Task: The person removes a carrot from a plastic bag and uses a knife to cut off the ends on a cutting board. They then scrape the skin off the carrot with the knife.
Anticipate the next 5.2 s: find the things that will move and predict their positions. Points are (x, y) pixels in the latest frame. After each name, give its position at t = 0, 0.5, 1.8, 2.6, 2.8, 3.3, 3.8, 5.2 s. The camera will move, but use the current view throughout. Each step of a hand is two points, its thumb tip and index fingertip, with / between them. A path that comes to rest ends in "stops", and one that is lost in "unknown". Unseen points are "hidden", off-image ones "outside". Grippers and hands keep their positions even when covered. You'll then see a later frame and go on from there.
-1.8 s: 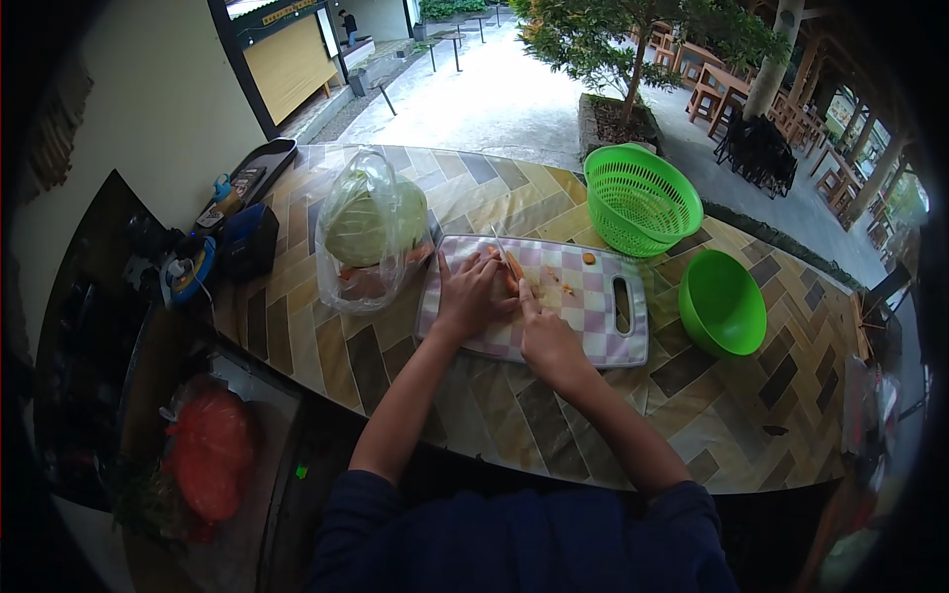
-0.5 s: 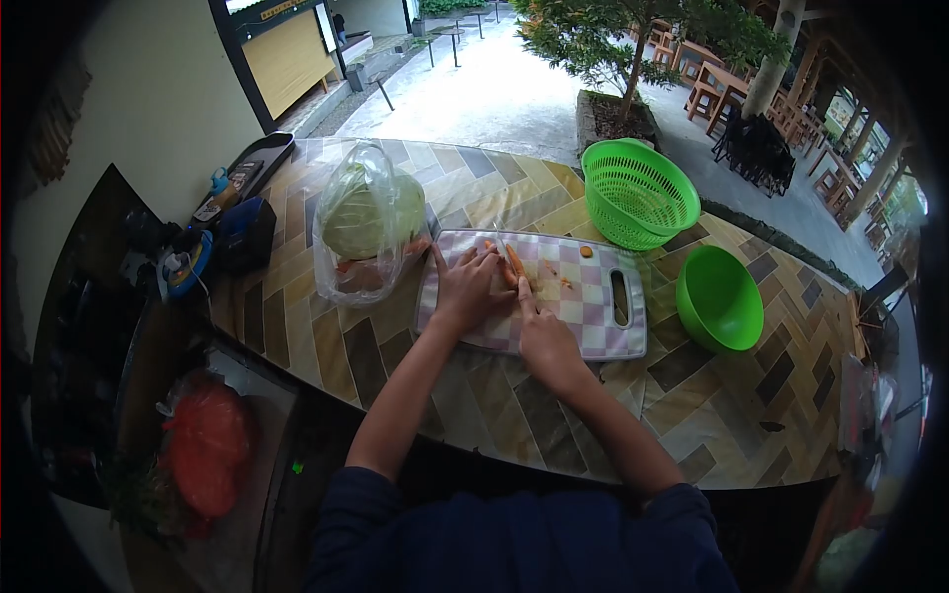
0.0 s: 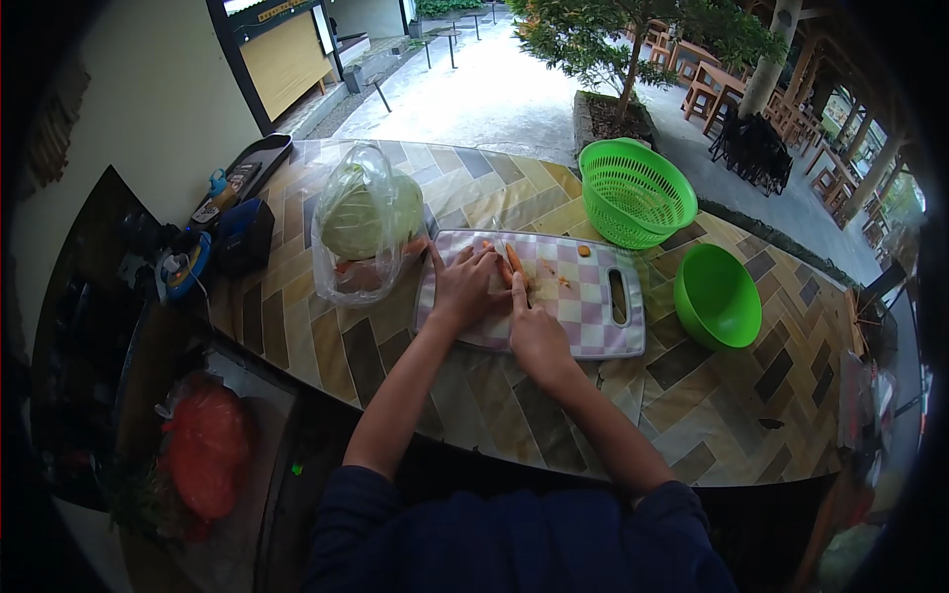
kitchen knife with dark handle: (510, 274) (517, 281) (572, 260) (529, 250) (537, 249) (567, 248) (536, 252) (494, 293)
long slender carrot piece: (515, 261) (516, 267) (523, 270) (497, 272) (497, 272) (521, 265) (503, 257) (507, 260)
short tapered carrot piece: (495, 259) (496, 259) (486, 247) (467, 261) stops
left hand: (515, 291)/(496, 257) (510, 293)/(495, 253) (532, 294)/(511, 255) (463, 278)/(456, 261) (489, 277)/(474, 267) (510, 273)/(502, 266) (492, 268)/(509, 255) (496, 275)/(512, 253)
right hand: (523, 322)/(523, 274) (535, 345)/(534, 292) (578, 291)/(573, 272) (537, 290)/(545, 254) (542, 284)/(555, 250) (579, 287)/(582, 264) (553, 295)/(553, 263) (540, 338)/(538, 280)

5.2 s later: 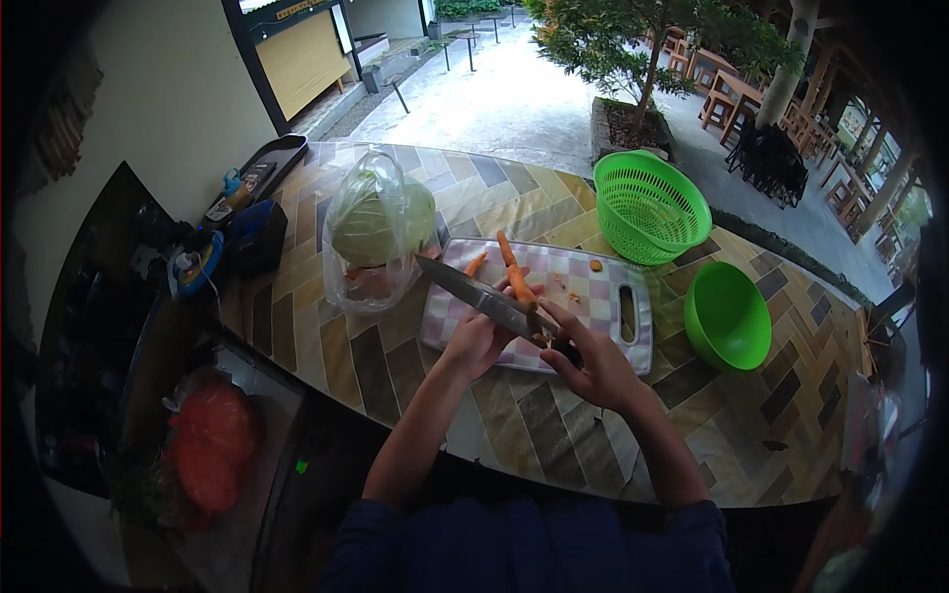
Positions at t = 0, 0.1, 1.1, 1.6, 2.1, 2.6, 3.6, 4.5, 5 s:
long slender carrot piece: (516, 276) (514, 278) (514, 282) (517, 287) (524, 288) stops
left hand: (504, 291)/(522, 269) (508, 294)/(522, 271) (505, 303)/(524, 288) (505, 308)/(527, 300) (511, 312)/(530, 301) (515, 312)/(533, 297) (519, 318)/(525, 295) (517, 316)/(525, 297) (515, 315)/(518, 287)
right hand: (546, 357)/(545, 298) (542, 357)/(543, 298) (542, 360)/(537, 311) (544, 365)/(538, 314) (547, 361)/(541, 318) (552, 356)/(547, 307) stops

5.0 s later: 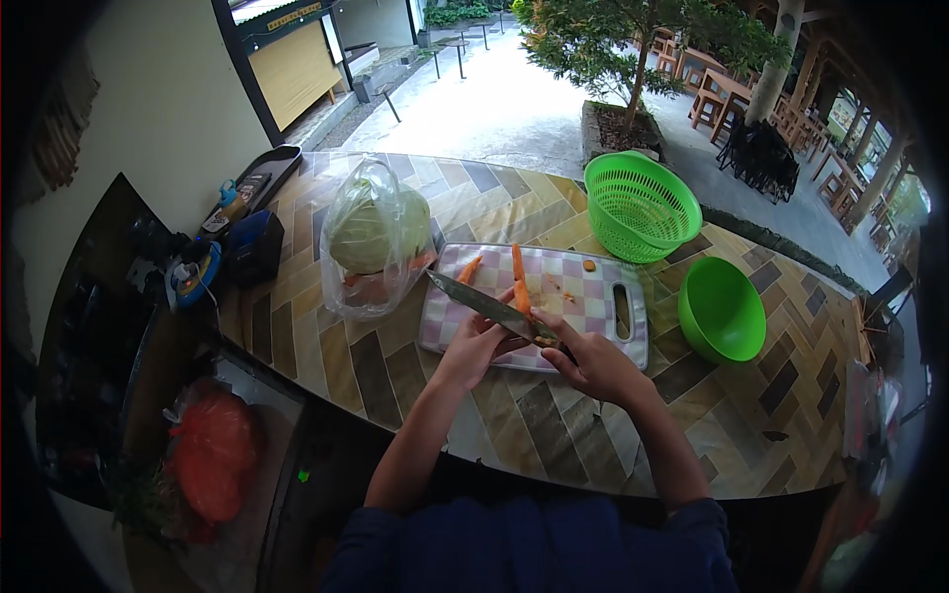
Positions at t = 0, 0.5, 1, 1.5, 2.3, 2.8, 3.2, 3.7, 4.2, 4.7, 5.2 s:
kitchen knife with dark handle: (504, 314) (505, 317) (508, 315) (510, 310) (512, 306) (516, 307) (517, 306) (518, 309) (514, 305) (516, 299) (521, 291)
left hand: (511, 316)/(513, 288) (513, 316)/(515, 290) (518, 316)/(520, 293) (518, 318)/(520, 293) (522, 323)/(530, 308) stops
right hand: (548, 356)/(539, 309) (550, 357)/(541, 312) (549, 356)/(542, 311) (548, 354)/(541, 311) (549, 350)/(546, 308) (553, 351)/(545, 310) (552, 349)/(546, 309) (555, 349)/(548, 309) (549, 349)/(545, 308) (548, 344)/(547, 298) (550, 334)/(550, 295)

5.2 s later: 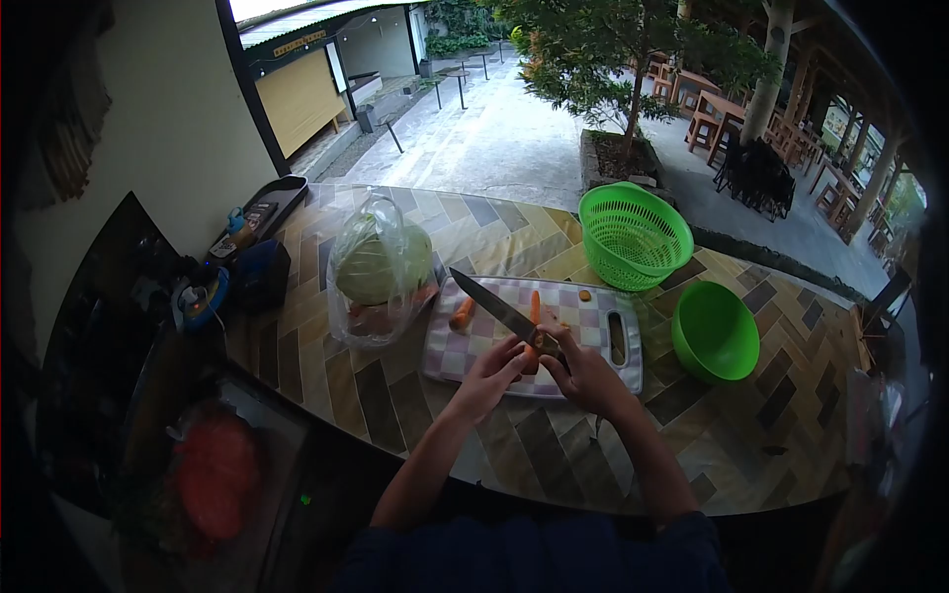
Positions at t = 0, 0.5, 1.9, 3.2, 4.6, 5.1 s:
kitchen knife with dark handle: (517, 322) (522, 301) (496, 326) (499, 328) (498, 338) (499, 342)
long slender carrot piece: (534, 322) (504, 315) (496, 300) (499, 308) (510, 312) (516, 316)
left hand: (523, 355)/(530, 334) (495, 325)/(501, 310) (496, 321)/(497, 303) (496, 326)/(503, 320) (502, 340)/(503, 317) (504, 344)/(508, 322)
right hand: (545, 362)/(544, 325) (542, 339)/(551, 314) (534, 364)/(526, 315) (536, 366)/(526, 323) (535, 377)/(529, 336) (536, 379)/(530, 336)

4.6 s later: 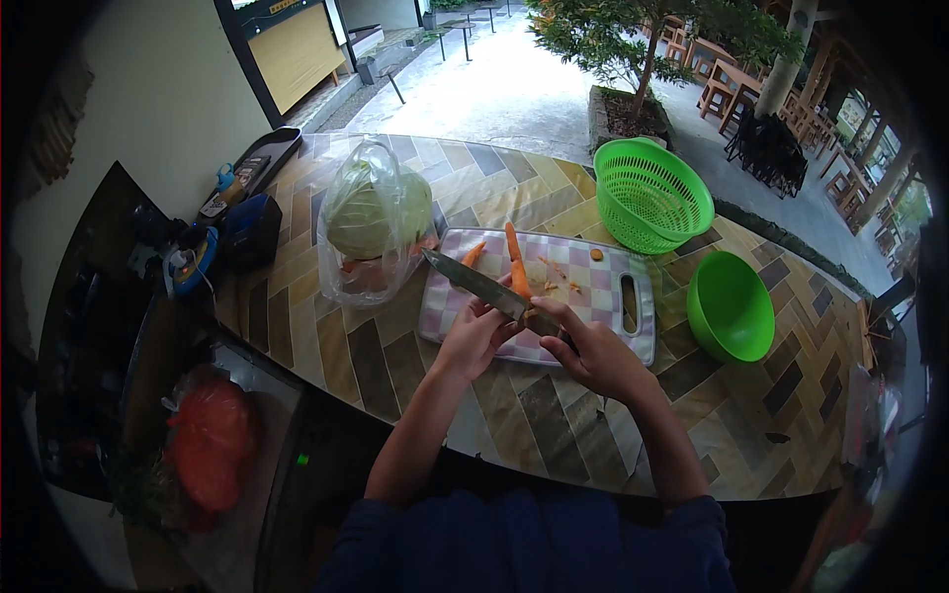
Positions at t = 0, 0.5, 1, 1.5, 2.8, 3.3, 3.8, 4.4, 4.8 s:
left hand: (508, 301)/(509, 276) (510, 306)/(515, 281) (510, 309)/(515, 281) (512, 313)/(519, 286) (513, 311)/(515, 283) (514, 310)/(514, 279) (517, 313)/(518, 284) (517, 311)/(518, 283) (516, 313)/(529, 298)

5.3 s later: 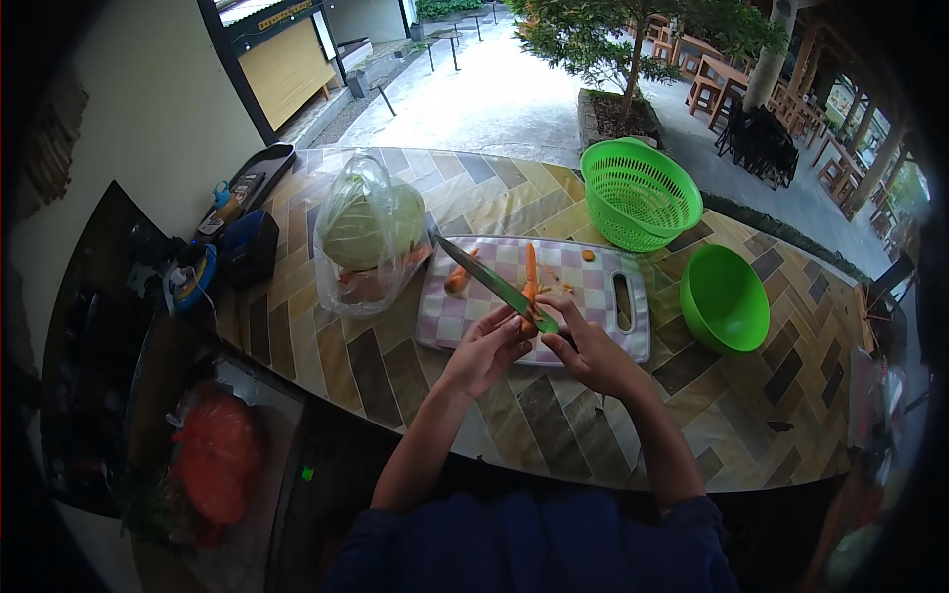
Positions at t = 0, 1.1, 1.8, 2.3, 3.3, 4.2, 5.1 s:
kitchen knife with dark handle: (512, 296) (508, 305) (510, 306) (513, 303) (522, 295) (527, 293) (540, 277)
left hand: (510, 320)/(525, 301) (515, 323)/(529, 309) (518, 324)/(530, 311) (522, 322)/(533, 306) (532, 321)/(543, 309) (533, 329)/(541, 308) (520, 310)/(526, 294)
right hand: (545, 339)/(542, 293) (540, 345)/(541, 302) (546, 346)/(540, 301) (550, 343)/(544, 297) (552, 335)/(553, 298) (557, 333)/(555, 297) (556, 319)/(559, 280)

